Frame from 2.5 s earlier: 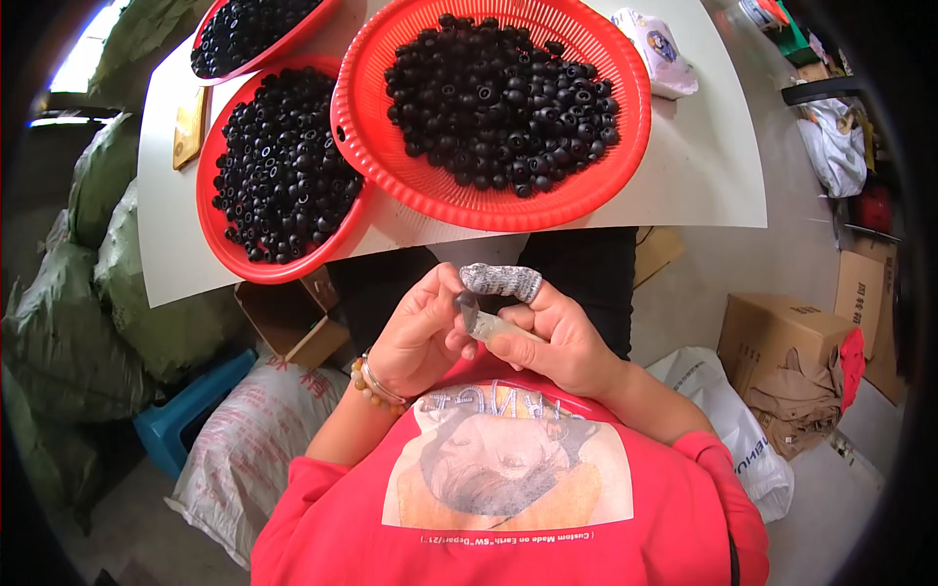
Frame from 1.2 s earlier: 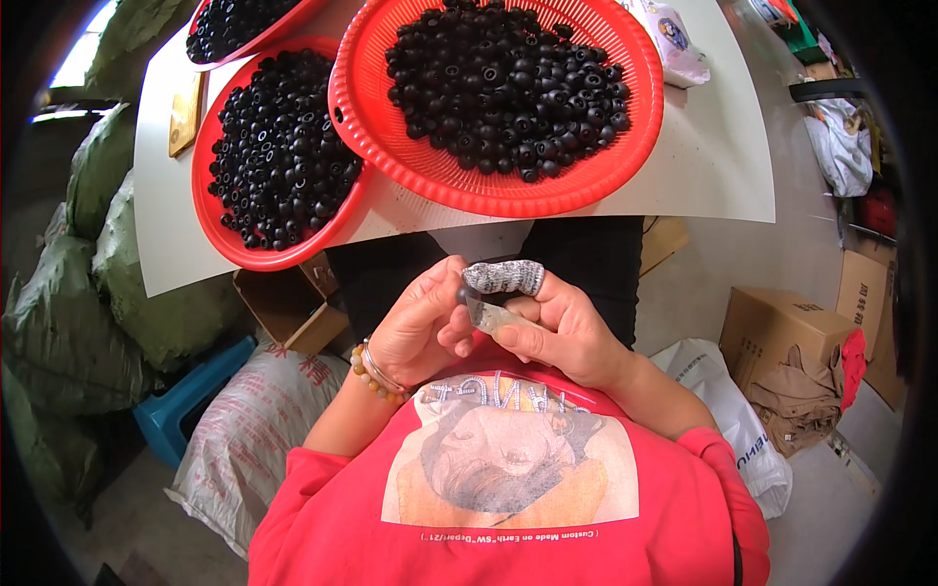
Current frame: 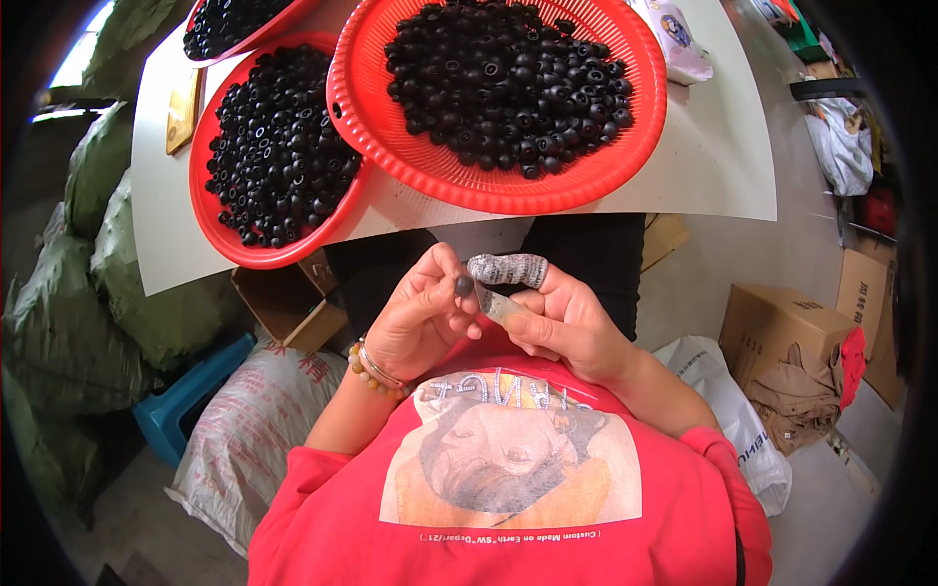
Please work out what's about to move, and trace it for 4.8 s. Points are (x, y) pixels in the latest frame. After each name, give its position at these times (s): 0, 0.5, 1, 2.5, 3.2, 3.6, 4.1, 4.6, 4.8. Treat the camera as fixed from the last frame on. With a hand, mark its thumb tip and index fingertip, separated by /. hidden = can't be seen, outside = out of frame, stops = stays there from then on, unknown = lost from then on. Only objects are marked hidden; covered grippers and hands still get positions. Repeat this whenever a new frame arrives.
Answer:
small knife with tape-wrapped handle: (497, 308) (496, 308) (498, 301) (494, 305) (506, 282) (504, 278) (501, 277) (489, 282) (491, 283)
black plastic bead: (463, 286) (474, 285) (475, 287) (472, 287) (464, 283) (481, 302) (429, 284) hidden hidden
left hand: (447, 280)/(451, 277) (465, 291)/(459, 272) (467, 291)/(460, 276) (464, 291)/(454, 275) (449, 279)/(456, 275) (460, 286)/(472, 291) (409, 274)/(419, 272) (321, 181)/(314, 169) (467, 156)/(474, 138)
right hand: (519, 318)/(491, 276) (512, 322)/(491, 277) (516, 313)/(493, 277) (515, 314)/(492, 277) (518, 290)/(499, 260) (501, 302)/(491, 265) (511, 289)/(495, 265) (498, 295)/(484, 272) (499, 294)/(485, 273)

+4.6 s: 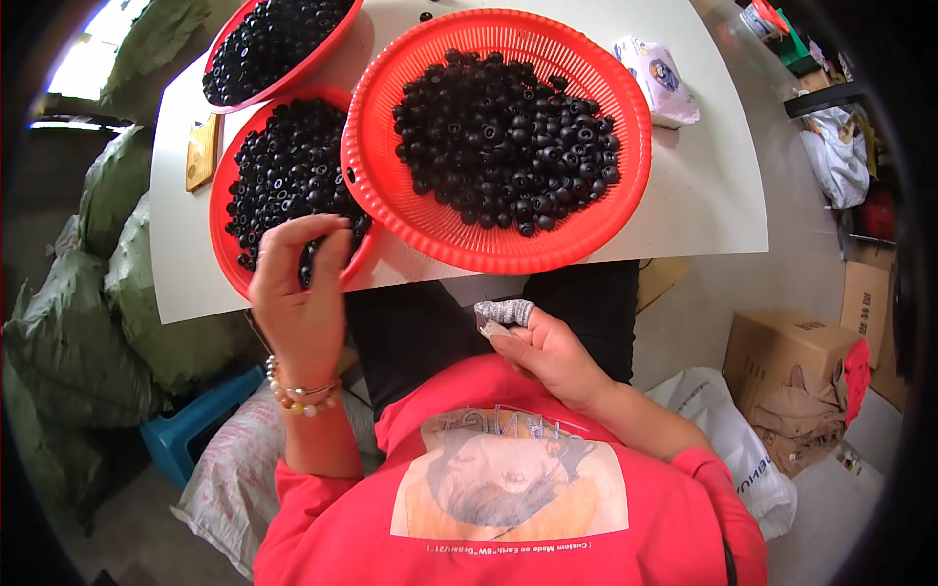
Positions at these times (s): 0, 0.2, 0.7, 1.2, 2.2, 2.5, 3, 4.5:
small knife with tape-wrapped handle: (491, 328) (493, 329) (493, 328) (493, 326) (485, 351) stops
black plastic bead: hidden hidden hidden (477, 301) (462, 332) stops
left hand: (338, 237)/(332, 226) (469, 219)/(475, 202) (533, 225)/(533, 203) (473, 314)/(477, 291) (453, 337)/(448, 320) (458, 337)/(453, 320) stops
right hand: (499, 340)/(486, 318) (500, 340)/(487, 320) (499, 341)/(487, 319) (501, 334)/(488, 316) (499, 364)/(480, 325) (504, 361)/(484, 327) stops

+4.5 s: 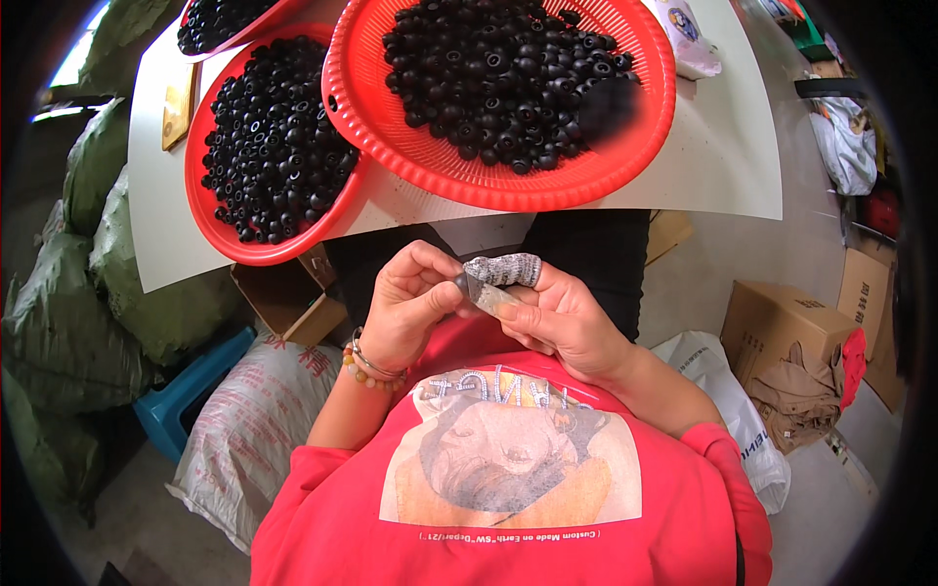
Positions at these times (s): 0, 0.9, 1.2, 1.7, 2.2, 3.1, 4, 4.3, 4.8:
small knife with tape-wrapped handle: (491, 299) (488, 304) (492, 297) (489, 311) (487, 313) (496, 300) (491, 302) (505, 273) (502, 264)
left hand: (455, 287)/(452, 273) (455, 284)/(448, 272) (453, 288)/(447, 278) (442, 274)/(451, 274) (445, 279)/(451, 279) (442, 285)/(446, 283) (453, 296)/(448, 278) (454, 286)/(449, 277) (469, 300)/(464, 288)
right hand: (514, 310)/(486, 277) (508, 313)/(485, 274) (514, 307)/(482, 271) (510, 324)/(481, 272) (509, 322)/(477, 279) (519, 310)/(485, 277) (504, 316)/(479, 278) (520, 283)/(499, 266) (507, 283)/(494, 261)

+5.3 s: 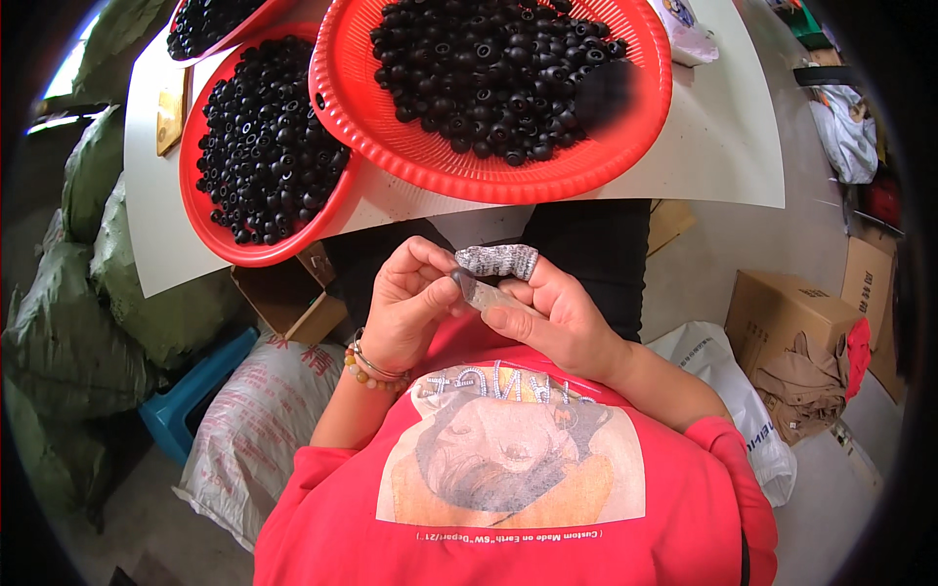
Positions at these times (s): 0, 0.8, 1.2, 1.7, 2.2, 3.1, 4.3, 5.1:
small knife with tape-wrapped handle: (487, 297) (485, 302) (486, 302) (487, 302) (500, 273) (486, 288) (480, 303) (490, 265)
black plastic bead: (459, 277) (462, 280) (463, 281) (464, 282) (462, 278) (464, 277) (454, 280) (418, 301)
left hand: (452, 282)/(444, 268) (453, 287)/(446, 271) (454, 288)/(448, 272) (456, 288)/(449, 272) (456, 278)/(453, 269) (455, 282)/(450, 268) (439, 267)/(449, 264) (402, 285)/(404, 284)

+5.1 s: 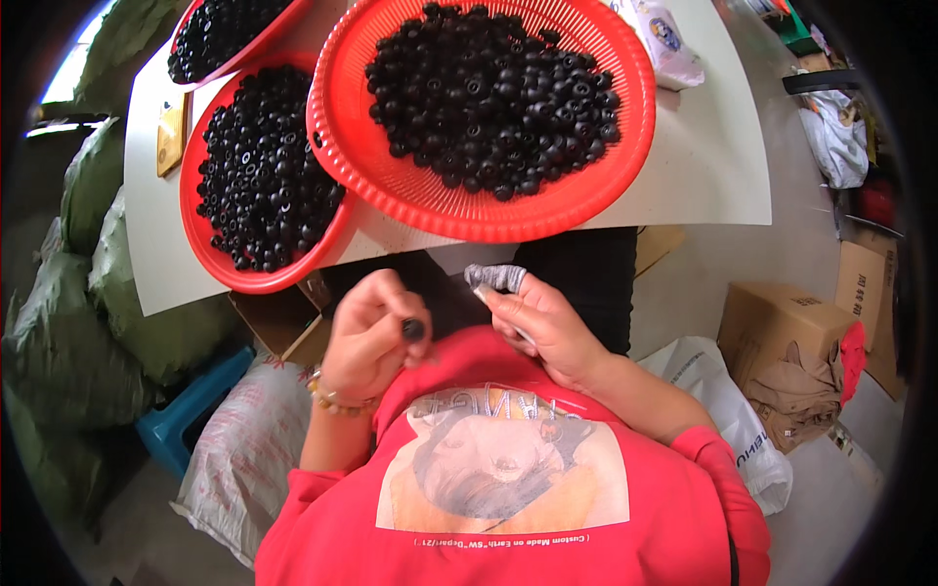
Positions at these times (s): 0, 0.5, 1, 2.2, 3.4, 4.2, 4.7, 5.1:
small knife with tape-wrapped handle: (482, 293) (480, 296) (481, 296) (474, 305) (483, 325) (482, 325) (481, 323) (484, 332)
black plastic bead: hidden hidden hidden (431, 296) (453, 298) (454, 299) stops
left hand: (398, 314)/(400, 313) (298, 195)/(290, 179) (487, 184)/(497, 159) (426, 297)/(445, 258) (441, 304)/(442, 283) (444, 304)/(441, 286) (440, 302)/(440, 293) (437, 291)/(446, 291)
right hand: (492, 297)/(480, 290) (488, 302)/(490, 304) (486, 300)/(483, 298) (484, 315)/(465, 302) (491, 343)/(474, 292) (490, 342)/(472, 294) (493, 336)/(470, 296) (496, 350)/(474, 294)

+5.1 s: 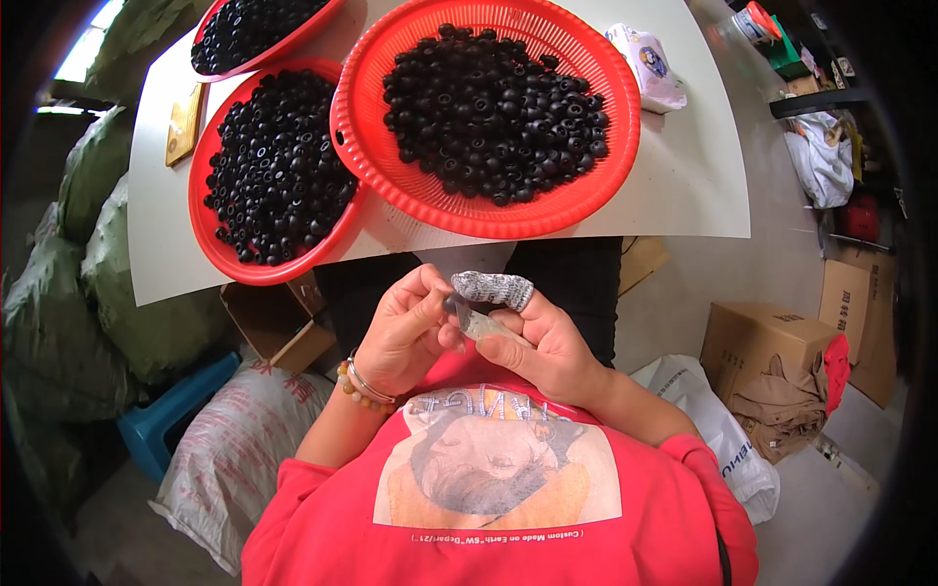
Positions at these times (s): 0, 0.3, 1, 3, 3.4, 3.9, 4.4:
left hand: (435, 289)/(443, 291) (437, 291)/(445, 292) (436, 287)/(444, 295) (447, 295)/(446, 301) (440, 303)/(446, 303) (445, 319)/(442, 296) (449, 318)/(446, 297)

